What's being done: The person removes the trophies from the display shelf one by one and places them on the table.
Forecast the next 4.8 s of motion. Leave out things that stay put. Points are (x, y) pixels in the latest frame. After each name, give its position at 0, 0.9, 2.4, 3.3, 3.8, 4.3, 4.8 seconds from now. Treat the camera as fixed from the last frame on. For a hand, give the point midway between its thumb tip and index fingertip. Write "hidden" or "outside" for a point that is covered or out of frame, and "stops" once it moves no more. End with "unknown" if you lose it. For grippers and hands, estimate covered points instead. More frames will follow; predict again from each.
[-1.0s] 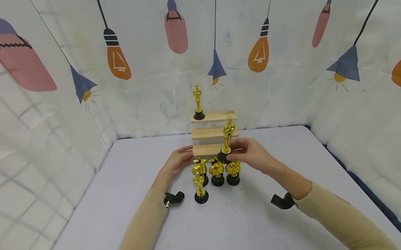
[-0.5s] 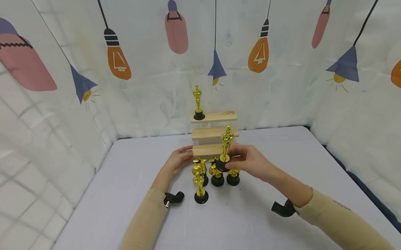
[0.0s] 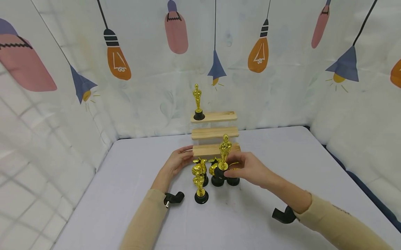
gold figure trophy with black base: (224, 158) (223, 174) (219, 186) stops
right hand: (218, 171) (218, 187) (215, 196) (214, 197) (214, 195) (218, 195) (224, 192)

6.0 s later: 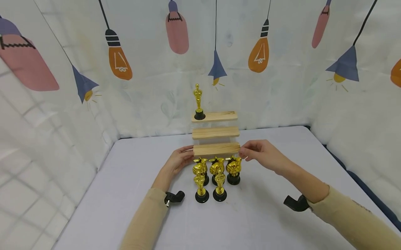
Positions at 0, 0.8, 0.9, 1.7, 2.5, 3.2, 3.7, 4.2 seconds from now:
right hand: (235, 154) (231, 132) (231, 130) (220, 115) (210, 110) (203, 111) (198, 111) (195, 109)

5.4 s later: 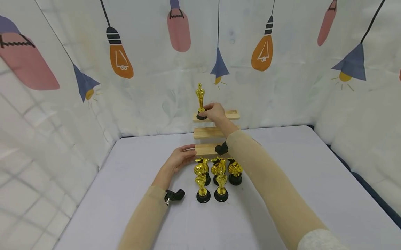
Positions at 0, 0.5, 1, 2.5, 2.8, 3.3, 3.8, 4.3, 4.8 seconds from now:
gold figure trophy with black base: (201, 102) (202, 102) (202, 101) (208, 98) (211, 100) (217, 105) (224, 112) (229, 118) (237, 123)
right hand: (194, 110) (196, 111) (196, 110) (202, 109) (205, 111) (211, 115) (218, 122) (224, 128) (231, 134)

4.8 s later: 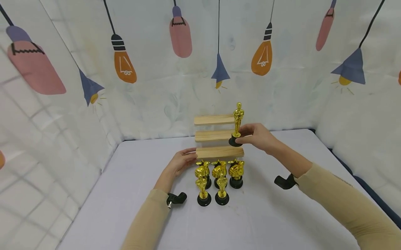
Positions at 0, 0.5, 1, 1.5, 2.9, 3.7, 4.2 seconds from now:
gold figure trophy with black base: (237, 126) (244, 132) (253, 141) (257, 150) (250, 176) (244, 184) (241, 187)
right hand: (232, 137) (238, 143) (246, 152) (250, 161) (244, 187) (239, 193) (236, 197)

